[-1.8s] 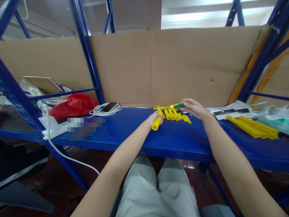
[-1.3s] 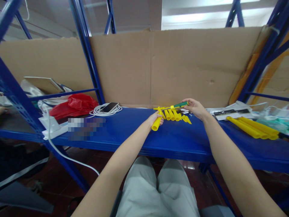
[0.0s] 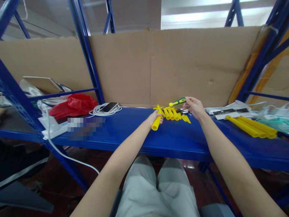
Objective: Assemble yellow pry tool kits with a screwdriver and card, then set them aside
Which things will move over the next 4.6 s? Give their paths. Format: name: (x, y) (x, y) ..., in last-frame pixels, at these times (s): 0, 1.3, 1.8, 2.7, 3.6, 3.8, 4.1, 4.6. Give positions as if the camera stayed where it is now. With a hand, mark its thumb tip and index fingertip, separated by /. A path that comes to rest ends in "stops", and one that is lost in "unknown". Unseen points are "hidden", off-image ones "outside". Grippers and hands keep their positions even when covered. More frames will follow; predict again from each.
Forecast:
right hand: (183, 97)/(184, 99) (178, 102)/(183, 101) (180, 103)/(184, 101) (177, 107)/(179, 103) (183, 99)/(182, 105) (182, 101)/(182, 103) (182, 100)/(183, 103) (185, 97)/(183, 102)

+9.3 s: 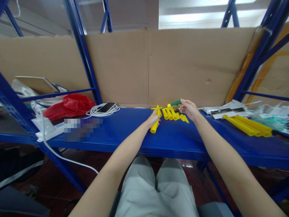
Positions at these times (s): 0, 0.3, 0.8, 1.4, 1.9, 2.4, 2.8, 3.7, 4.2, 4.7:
green and yellow screwdriver: (173, 104) (173, 106) (173, 105) (173, 105) (174, 107) (174, 108) (174, 109) (174, 106) (173, 109) (172, 117)
left hand: (160, 116)/(158, 109) (160, 116)/(158, 109) (160, 116)/(158, 109) (160, 116)/(158, 109) (160, 116)/(158, 109) (160, 116)/(158, 109) (160, 116)/(157, 109) (160, 112)/(157, 104) (155, 110)/(150, 102) (158, 114)/(153, 107)
right hand: (178, 98)/(182, 103) (179, 97)/(183, 104) (179, 101)/(180, 102) (179, 101)/(180, 103) (180, 101)/(181, 107) (180, 103)/(181, 110) (180, 103)/(180, 111) (181, 101)/(180, 110) (179, 104)/(180, 109) (175, 111)/(178, 118)

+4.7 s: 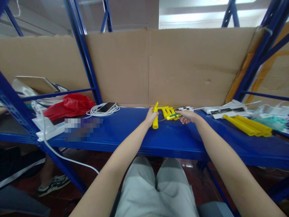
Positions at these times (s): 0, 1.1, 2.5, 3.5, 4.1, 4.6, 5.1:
yellow T-shaped pry tool: (156, 116) (160, 118) (161, 120) (162, 124) stops
left hand: (158, 114)/(153, 107) (163, 116)/(159, 109) (161, 117)/(161, 111) (164, 118)/(168, 118) (176, 112)/(178, 108) (185, 110)/(182, 104) unknown
right hand: (175, 111)/(178, 118) (178, 115)/(181, 121) (178, 116)/(180, 121) (184, 115)/(185, 118) (187, 107)/(191, 104) (182, 103)/(187, 102) (181, 108)/(180, 107)

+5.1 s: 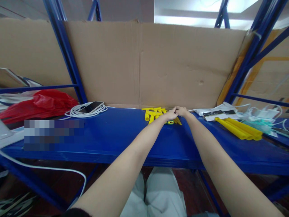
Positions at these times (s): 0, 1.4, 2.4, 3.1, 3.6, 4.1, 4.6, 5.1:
yellow T-shaped pry tool: (147, 129) (147, 129) (147, 129) (147, 129) (147, 129) (147, 129) (147, 123) (145, 119)
black and white packaging card: hidden (179, 109) (188, 98) (168, 97) (162, 98) (157, 100) (161, 100) (161, 100)
right hand: (174, 110)/(173, 108) (184, 113)/(182, 106) (191, 104)/(191, 96) (169, 103)/(174, 93) (164, 103)/(167, 95) (161, 104)/(161, 109) (164, 103)/(167, 111) (164, 103)/(167, 111)

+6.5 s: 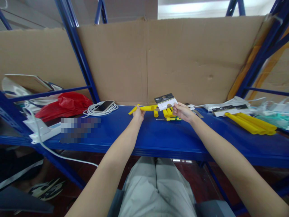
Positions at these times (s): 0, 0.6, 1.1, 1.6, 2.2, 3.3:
yellow T-shaped pry tool: (144, 108) (143, 107) (146, 108) (151, 107) (166, 119) (169, 122)
black and white packaging card: (166, 101) (163, 106) (160, 106) (162, 106) (159, 105) (158, 108)
left hand: (137, 105)/(139, 104) (138, 104)/(139, 103) (143, 104)/(144, 103) (153, 103)/(155, 104) (159, 108)/(158, 108) (155, 110)/(148, 102)
right hand: (173, 104)/(174, 107) (170, 106)/(173, 109) (167, 108)/(169, 112) (165, 108)/(165, 113) (164, 106)/(165, 108) (158, 115)/(165, 98)

